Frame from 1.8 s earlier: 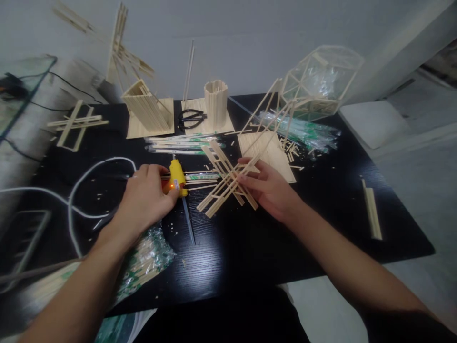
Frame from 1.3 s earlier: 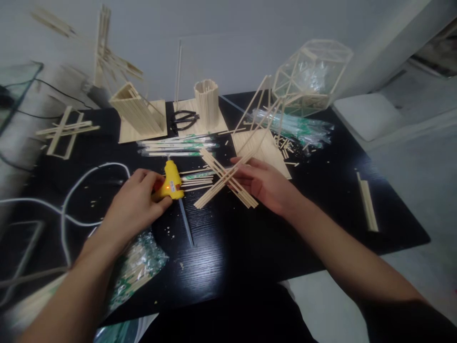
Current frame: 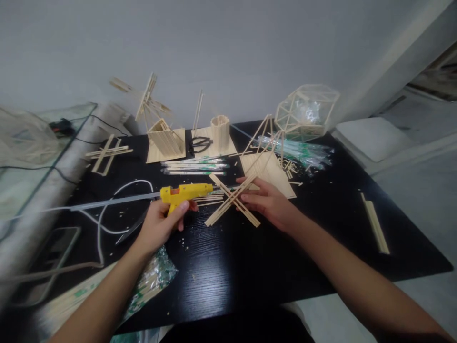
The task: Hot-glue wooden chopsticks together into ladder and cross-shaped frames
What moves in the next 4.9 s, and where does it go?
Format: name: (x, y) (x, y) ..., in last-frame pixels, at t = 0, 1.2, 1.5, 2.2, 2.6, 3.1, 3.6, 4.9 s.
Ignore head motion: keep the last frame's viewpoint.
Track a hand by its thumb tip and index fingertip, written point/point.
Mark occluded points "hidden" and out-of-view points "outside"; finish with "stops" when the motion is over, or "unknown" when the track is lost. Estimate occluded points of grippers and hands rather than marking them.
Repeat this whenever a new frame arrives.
yellow hot glue gun: (184, 195) (194, 211) (194, 211) (192, 209) stops
left hand: (190, 201)/(192, 211) (198, 217)/(192, 225) (198, 217)/(191, 226) (196, 215)/(190, 222) (195, 215)/(198, 211) (193, 215)/(196, 211) (196, 216)/(195, 217) (195, 216)/(198, 211)
right hand: (238, 197)/(237, 183) (238, 206)/(237, 183) (238, 205)/(237, 182) (238, 207)/(237, 182) (238, 206)/(237, 182) (239, 206)/(237, 182) (238, 205)/(237, 182) (237, 210)/(234, 184)

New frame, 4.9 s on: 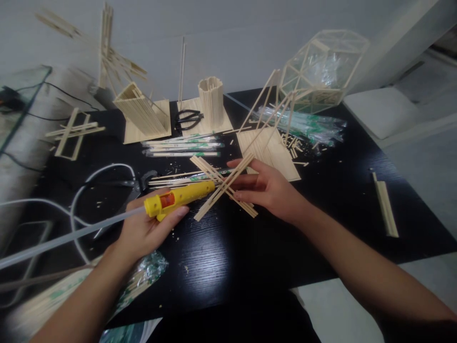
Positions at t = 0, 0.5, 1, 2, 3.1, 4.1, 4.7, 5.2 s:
yellow hot glue gun: (177, 198) (179, 201) (183, 207) (181, 204) (183, 208) (181, 205) (183, 208) (181, 203)
left hand: (183, 207)/(186, 200) (185, 209)/(179, 216) (190, 213)/(180, 220) (187, 208)/(180, 216) (192, 213)/(183, 219) (190, 209)/(178, 219) (191, 212)/(180, 219) (189, 207)/(177, 216)

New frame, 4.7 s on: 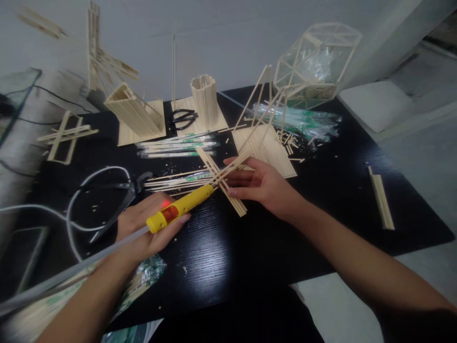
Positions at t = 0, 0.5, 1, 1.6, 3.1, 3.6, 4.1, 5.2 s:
yellow hot glue gun: (179, 209) (176, 204) (178, 209) (180, 208) (180, 208) (177, 205) (174, 203) (172, 200)
left hand: (187, 212)/(176, 220) (184, 207)/(172, 217) (187, 213)/(182, 216) (187, 213)/(181, 217) (187, 212)/(182, 217) (185, 210)/(178, 217) (183, 207)/(177, 212) (181, 205)/(170, 214)

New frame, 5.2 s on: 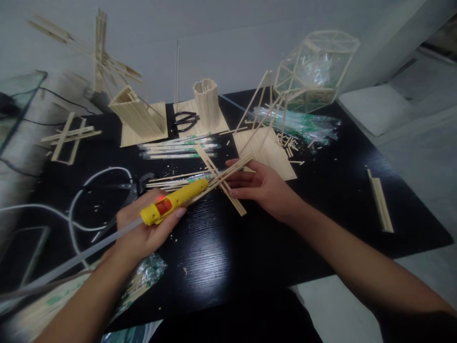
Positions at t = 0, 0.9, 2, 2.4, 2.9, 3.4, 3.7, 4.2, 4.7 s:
yellow hot glue gun: (174, 201) (176, 205) (176, 200) (172, 201) (178, 205) (179, 207) (182, 208) (179, 205) (178, 205)
left hand: (182, 206)/(171, 215) (182, 209)/(178, 213) (183, 205)/(175, 212) (178, 206)/(173, 211) (185, 210)/(178, 215) stops

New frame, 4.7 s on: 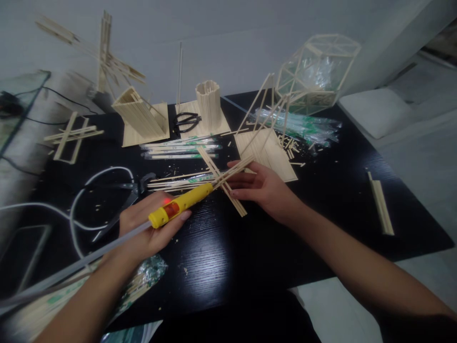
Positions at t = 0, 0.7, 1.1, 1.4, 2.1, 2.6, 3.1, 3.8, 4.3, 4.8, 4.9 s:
cross-shaped chopstick frame: (221, 179) (217, 184) (217, 185) (217, 184) (217, 183) (217, 184) (220, 183) (223, 179) (219, 182) (211, 197) (208, 200)
yellow hot glue gun: (180, 205) (180, 205) (183, 205) (180, 205) (178, 202) (178, 203) (142, 177) (165, 179) (175, 185) (161, 191) (161, 191)
left hand: (187, 209)/(179, 216) (188, 211)/(184, 216) (190, 210)/(184, 215) (189, 210)/(182, 216) (186, 207)/(177, 217) (184, 206)/(176, 215) (159, 183)/(153, 186) (164, 193)/(161, 179) (166, 199)/(168, 184) (173, 195)/(178, 196) (177, 196)/(181, 194)
right hand: (230, 197)/(229, 167) (225, 203)/(224, 169) (225, 203)/(224, 170) (226, 202)/(225, 169) (228, 201)/(227, 169) (228, 201)/(226, 170) (231, 194)/(229, 167) (238, 188)/(236, 162) (239, 191)/(234, 161) (226, 210)/(222, 173) (224, 214)/(220, 175)

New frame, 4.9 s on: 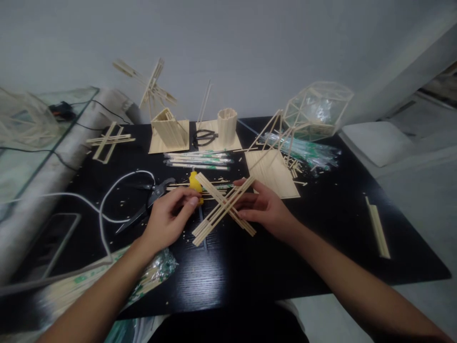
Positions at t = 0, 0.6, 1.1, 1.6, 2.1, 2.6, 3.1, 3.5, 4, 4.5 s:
cross-shaped chopstick frame: (224, 205) (222, 208) (221, 207) (224, 207) (227, 207) (227, 206) (227, 206) (224, 216) (219, 224) (218, 226)
left hand: (197, 199)/(199, 198) (216, 221)/(216, 209) (219, 225)/(215, 216) (222, 227)/(217, 216) (225, 228)/(220, 212) (225, 229)/(220, 213) (222, 229)/(221, 213) (215, 218)/(216, 213) (221, 218)/(219, 213) (222, 219)/(219, 217)
right hand: (237, 218)/(235, 185) (233, 221)/(232, 190) (233, 220)/(232, 189) (231, 223)/(233, 188) (229, 221)/(234, 191) (229, 219)/(234, 190) (228, 223)/(235, 190) (226, 234)/(230, 201) (222, 244)/(222, 232) (221, 245)/(222, 236)

